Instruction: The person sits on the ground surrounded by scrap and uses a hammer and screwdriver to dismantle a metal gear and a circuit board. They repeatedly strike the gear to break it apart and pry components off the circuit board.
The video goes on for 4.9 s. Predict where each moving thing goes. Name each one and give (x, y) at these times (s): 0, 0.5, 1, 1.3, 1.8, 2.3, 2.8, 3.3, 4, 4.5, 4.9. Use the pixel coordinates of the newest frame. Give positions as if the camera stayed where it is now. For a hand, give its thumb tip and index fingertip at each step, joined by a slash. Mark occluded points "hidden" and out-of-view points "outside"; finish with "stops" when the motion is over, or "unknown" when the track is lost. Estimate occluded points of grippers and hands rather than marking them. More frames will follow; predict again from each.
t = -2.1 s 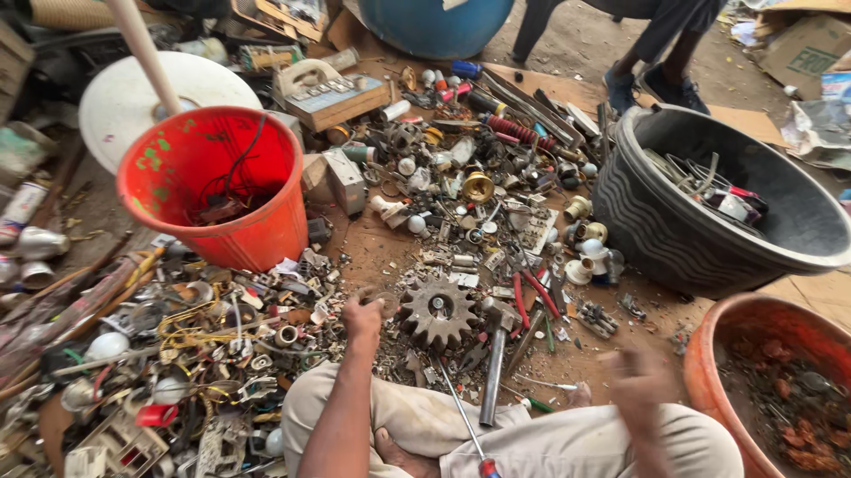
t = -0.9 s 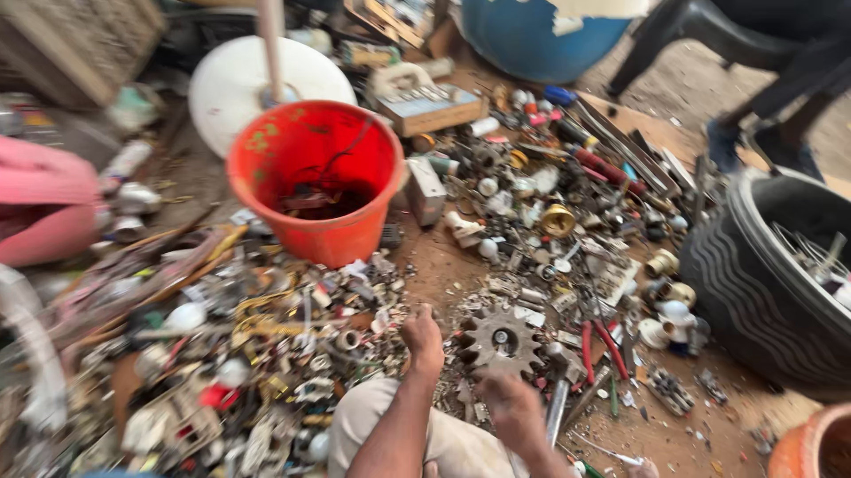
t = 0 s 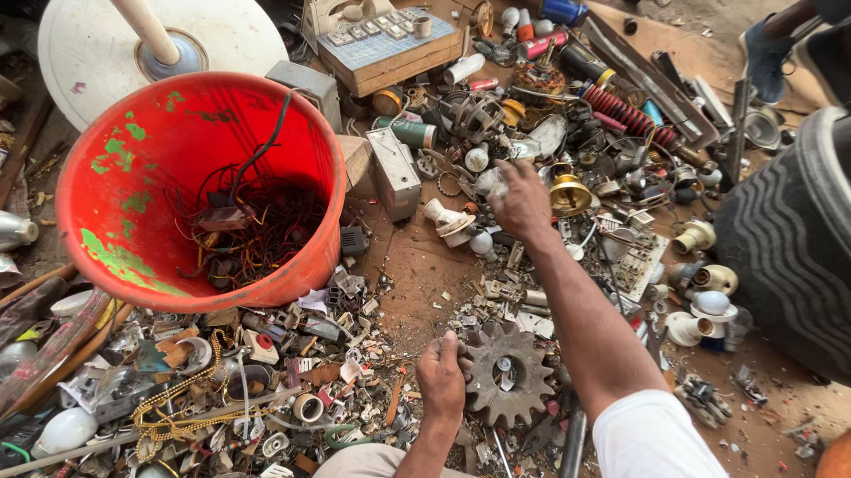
small green-handled screwdriver: outside outside outside outside outside outside outside outside outside (557, 415) (537, 436)
small round metal socket part: hidden hidden hidden (505, 209) (650, 279) (535, 418) (496, 380) (485, 381) (485, 402) (505, 406) (505, 406)
whitish translucent bulb piece: (491, 183) (551, 228) (552, 246) (554, 262) (556, 291) stops
left hand: (448, 333)/(463, 352) (455, 337)/(470, 357) (455, 335)/(470, 354) (455, 333)/(469, 353) (458, 329)/(473, 348) (542, 436)/(544, 427) (501, 391)/(501, 381) (502, 400)/(495, 382) (486, 376)/(499, 377) (506, 388)/(521, 417) (505, 384)/(512, 411)
right hand: (494, 195)/(502, 161) (548, 252)/(555, 241) (531, 229)/(535, 216) (505, 221)/(494, 210) (639, 276)/(644, 266) (563, 432)/(551, 423) outside outside outside/(557, 470) (551, 424)/(541, 405) (540, 447)/(537, 424)

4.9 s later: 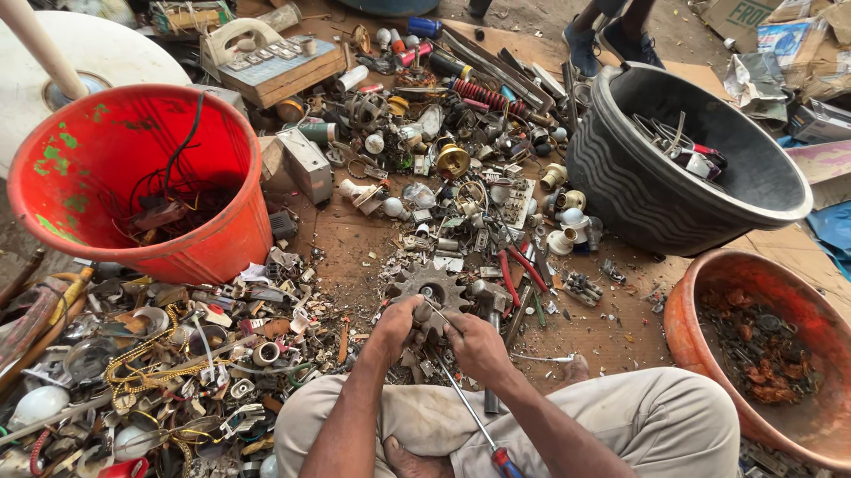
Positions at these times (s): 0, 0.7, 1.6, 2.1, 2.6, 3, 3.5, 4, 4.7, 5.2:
small green-handled screwdriver: (444, 319) (436, 322) (449, 321) (432, 312) (450, 310) (449, 300) (448, 306) (441, 319) (432, 315) (430, 316)
left hand: (417, 296)/(426, 314) (423, 295)/(423, 316) (424, 300)/(423, 326) (415, 297)/(424, 322) (407, 288)/(435, 286) (409, 287)/(429, 296) (411, 293)/(430, 298) (411, 290)/(432, 297) (405, 286)/(431, 307) (409, 288)/(422, 313)
right hand: (447, 324)/(444, 313) (436, 324)/(426, 319) (446, 325)/(437, 325) (434, 314)/(422, 319) (439, 321)/(443, 312) (454, 308)/(453, 308) (453, 309)/(451, 298) (439, 319)/(433, 317) (441, 319)/(436, 330) (443, 327)/(440, 327)

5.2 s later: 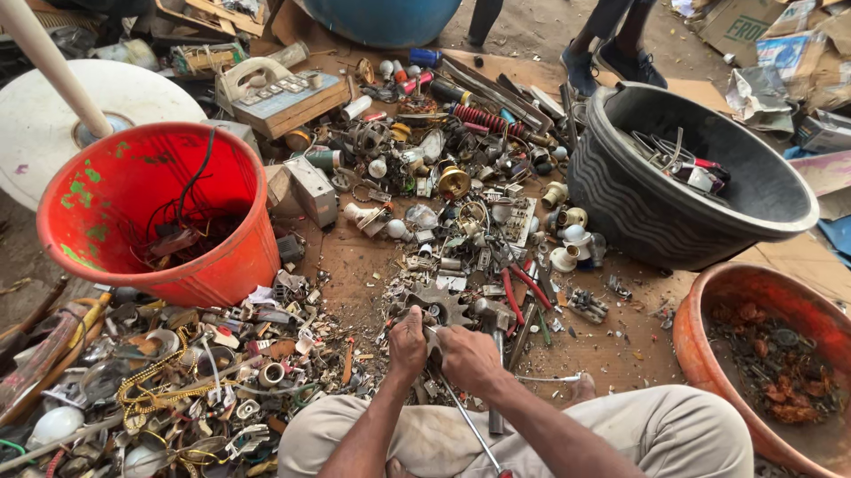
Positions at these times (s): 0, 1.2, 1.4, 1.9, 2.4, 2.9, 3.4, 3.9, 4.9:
small green-handled screwdriver: (436, 333) (428, 330) (440, 331) (431, 329) (444, 305) (393, 285) (404, 269) (417, 327) (423, 375)
small round metal socket part: (427, 320) (419, 317) (431, 319) (419, 318) (384, 316) (378, 298) (367, 307) (379, 340) (357, 359)
left hand: (414, 306)/(428, 331) (408, 304)/(428, 321) (424, 308)/(436, 326) (404, 304)/(424, 317) (367, 295)/(375, 307) (373, 291)/(377, 290) (348, 296)/(365, 297) (368, 319)/(380, 322) (353, 342)/(365, 341)
right hand: (449, 343)/(446, 344) (429, 335)/(433, 345) (452, 341)/(453, 347) (432, 335)/(437, 320) (437, 314)/(436, 315) (381, 290)/(382, 282) (398, 278)/(401, 281) (405, 329)/(412, 320) (402, 395)/(408, 369)

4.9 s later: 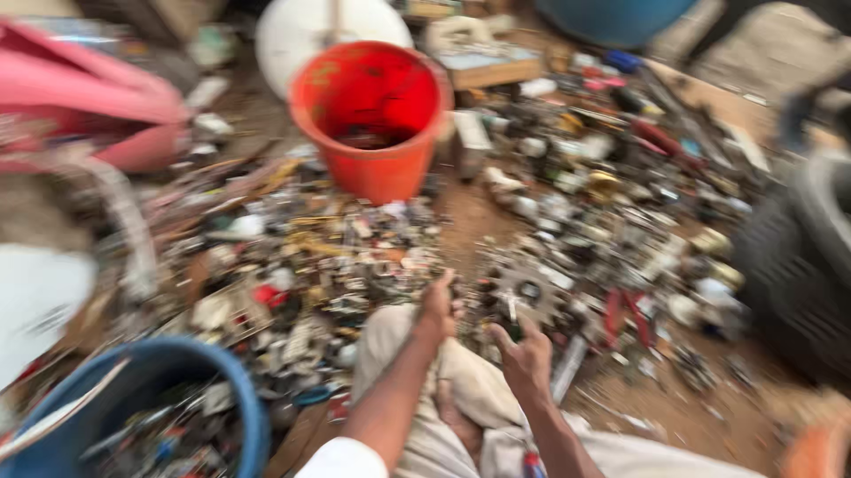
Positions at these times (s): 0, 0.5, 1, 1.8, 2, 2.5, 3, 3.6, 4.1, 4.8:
metal hammer: (569, 362) (569, 362) (569, 362) (594, 356) (586, 337) (567, 322) (560, 324) (547, 317) (549, 322) (562, 354)
small round metal socket part: (455, 292) hidden hidden (516, 298) (514, 297) (515, 295) (516, 293) (512, 293) (513, 296) (522, 298)
left hand: (459, 277)/(467, 282) (468, 276)/(474, 275) (496, 294)/(505, 289) (515, 306)/(513, 264) (515, 303)/(512, 261) (517, 303)/(508, 259) (518, 300)/(510, 257) (520, 299)/(509, 261) (514, 303)/(509, 264) (522, 300)/(524, 285)
right hand: (489, 328)/(501, 313) (323, 393)/(312, 372) (591, 376)/(588, 361) (585, 351)/(577, 357) (571, 354)/(585, 340) (555, 344)/(574, 321) (550, 336)/(567, 315) (543, 340)/(557, 321) (545, 344)/(556, 329) (557, 347)/(572, 337)

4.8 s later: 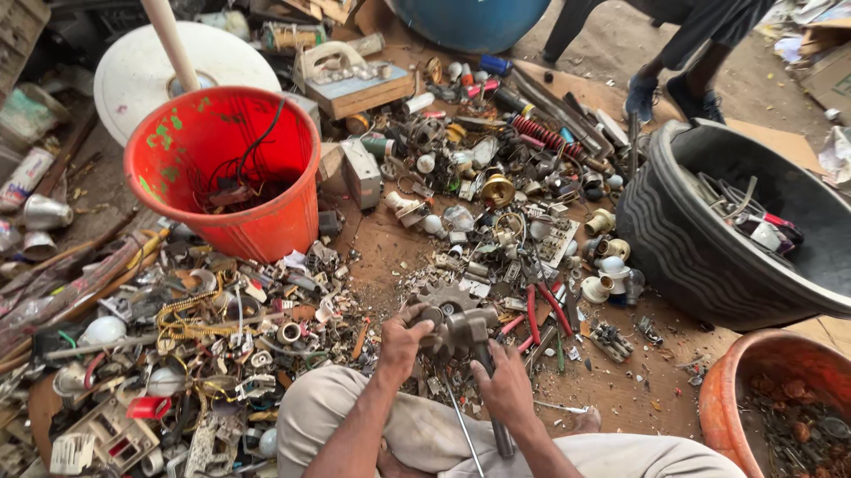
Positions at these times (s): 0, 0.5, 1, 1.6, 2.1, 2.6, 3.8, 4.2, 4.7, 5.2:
small round metal socket part: (431, 320) (445, 333) (450, 335) (457, 352) (403, 350) (440, 335) (437, 340) (439, 340) (435, 337) (426, 330)
left hand: (431, 323)/(430, 306) (438, 329)/(444, 326) (439, 329)/(444, 327) (415, 321)/(416, 312) (413, 323)/(412, 312) (432, 333)/(430, 322) (438, 338)/(441, 335) (438, 339)/(439, 338) (428, 329)/(430, 325) (426, 330)/(427, 317)
right hand: (475, 360)/(488, 345) (480, 330)/(476, 328) (463, 340)/(457, 337) (471, 354)/(467, 340) (384, 417)/(376, 375) (450, 355)/(455, 339) (442, 352)/(446, 342) (445, 355)/(448, 344) (467, 351)/(464, 339) (471, 470)/(482, 442)

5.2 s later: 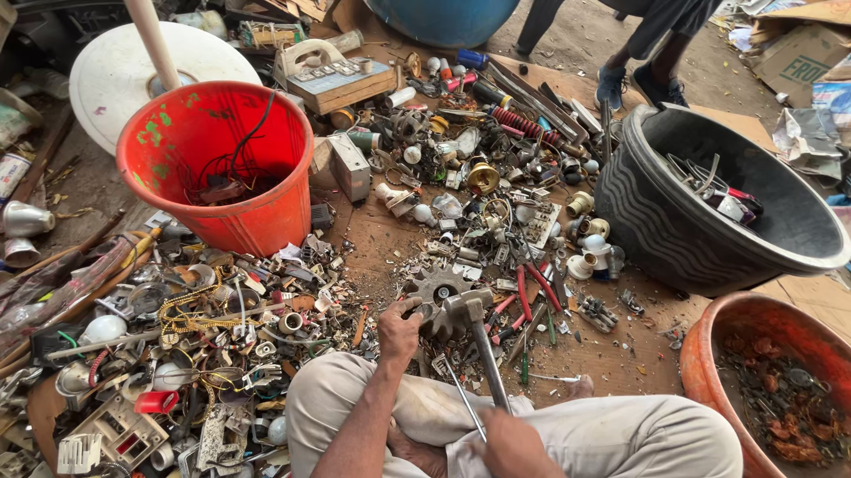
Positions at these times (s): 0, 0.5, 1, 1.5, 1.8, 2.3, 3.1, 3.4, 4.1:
red-handled pliers: (533, 281) (529, 275) (536, 266) (456, 346) (446, 345) (450, 345) (454, 339) (453, 331) (437, 327)
small round metal socket part: (422, 313) (415, 307) (417, 299) (418, 295) (426, 297) (427, 301) (423, 303) (420, 300) (413, 301)
left hand: (421, 313)/(421, 301) (411, 309)/(411, 296) (419, 309)/(412, 288) (421, 302)/(417, 287) (423, 307)/(422, 288) (428, 310)/(428, 294) (419, 303)/(418, 294) (418, 296)/(415, 295) (411, 301)/(408, 292)
right hand: (475, 443)/(483, 416) (508, 296)/(525, 287) (532, 282)/(532, 279) (465, 386)/(446, 360) (456, 385)/(445, 364) (456, 379)/(452, 366) (463, 378)/(453, 368) (459, 372)/(450, 359) (440, 353)/(432, 341)

